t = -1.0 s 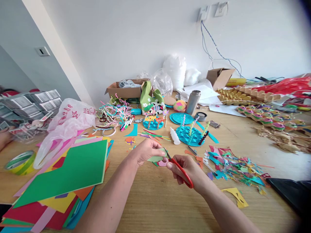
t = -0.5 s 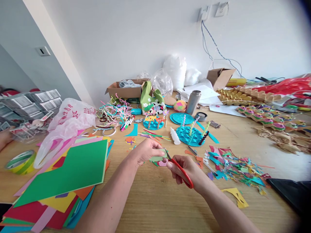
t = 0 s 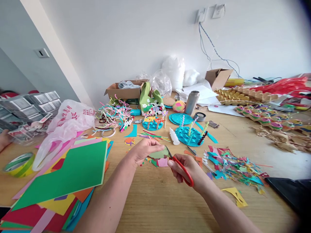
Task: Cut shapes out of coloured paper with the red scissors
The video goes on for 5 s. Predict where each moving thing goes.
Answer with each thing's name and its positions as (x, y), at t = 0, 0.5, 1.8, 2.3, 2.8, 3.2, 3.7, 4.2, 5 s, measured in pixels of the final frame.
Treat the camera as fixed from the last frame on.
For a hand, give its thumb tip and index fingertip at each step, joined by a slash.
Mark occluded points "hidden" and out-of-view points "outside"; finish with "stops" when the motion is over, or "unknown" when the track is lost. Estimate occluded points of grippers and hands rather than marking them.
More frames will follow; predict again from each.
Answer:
red-handled scissors: (178, 164) (180, 156) (178, 161) stops
light green paper piece: (159, 153) (164, 141) (160, 143) (162, 140) stops
left hand: (167, 147)/(165, 152) (174, 145)/(172, 147) (170, 149)/(169, 149) (171, 148)/(169, 150) (171, 149)/(168, 150) (172, 150)/(169, 151) (171, 149)/(169, 150) (172, 149)/(169, 151) (169, 150)/(167, 152)
right hand: (164, 163)/(175, 170) (172, 151)/(177, 166) (168, 155)/(174, 165) (166, 157)/(174, 166) (167, 157)/(173, 167) (168, 157)/(172, 166) (167, 157)/(173, 167) (167, 158)/(173, 168) (165, 161)/(173, 168)

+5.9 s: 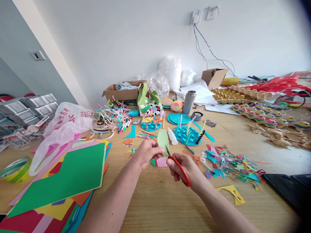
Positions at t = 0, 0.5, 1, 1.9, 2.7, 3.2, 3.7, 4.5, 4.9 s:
left hand: (167, 150)/(164, 152) (167, 151)/(164, 153) (166, 150)/(164, 152) (166, 149)/(163, 153) (167, 151)/(164, 154) (167, 150)/(164, 152) (166, 151)/(163, 153) (165, 147)/(161, 143) (165, 153)/(162, 150)
right hand: (163, 162)/(172, 168) (163, 161)/(171, 168) (163, 160)/(172, 168) (163, 161)/(172, 168) (164, 160)/(172, 168) (164, 160)/(171, 170) (164, 159)/(170, 170) (164, 160)/(171, 170) (168, 155)/(170, 170)

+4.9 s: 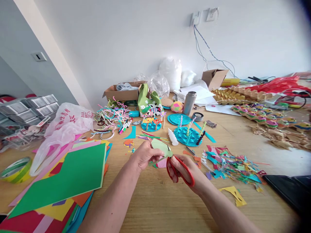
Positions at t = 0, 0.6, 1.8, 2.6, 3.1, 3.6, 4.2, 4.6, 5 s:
light green paper piece: (161, 147) (164, 152) (164, 153) (164, 153) (164, 154) (165, 154) (165, 155) (165, 153) (164, 150)

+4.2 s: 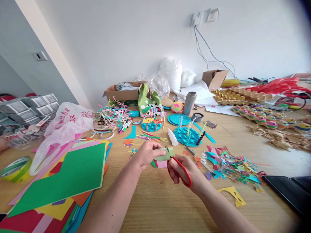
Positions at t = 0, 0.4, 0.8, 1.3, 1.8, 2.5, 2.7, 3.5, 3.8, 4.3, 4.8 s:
light green paper piece: (165, 155) (165, 153) (164, 149) (164, 145) (162, 146) (162, 146) (162, 146) (164, 147) (163, 146) stops

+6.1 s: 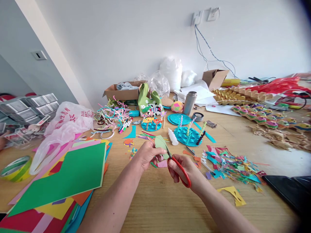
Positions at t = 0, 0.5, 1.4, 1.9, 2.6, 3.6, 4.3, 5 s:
light green paper piece: (161, 146) (162, 146) (162, 147) (164, 151) (166, 152) (165, 155) stops
left hand: (168, 151)/(165, 152) (167, 150)/(165, 152) (165, 145)/(160, 144) (166, 148)/(162, 148) (168, 150)/(164, 150) (168, 152)/(165, 153) stops
right hand: (164, 162)/(171, 169) (167, 159)/(170, 170) (168, 159)/(171, 171) (171, 154)/(172, 172) (173, 155)/(173, 173) (169, 157)/(172, 174) stops

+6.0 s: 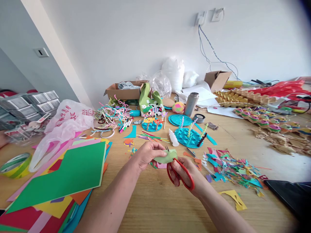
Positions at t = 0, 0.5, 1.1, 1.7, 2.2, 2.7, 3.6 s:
light green paper piece: (166, 157) (167, 155) (168, 155) (166, 151) (164, 146) stops
right hand: (170, 160)/(172, 175) (169, 161)/(173, 174) (165, 166)/(173, 172) (166, 165)/(174, 170) (166, 163)/(173, 169) stops

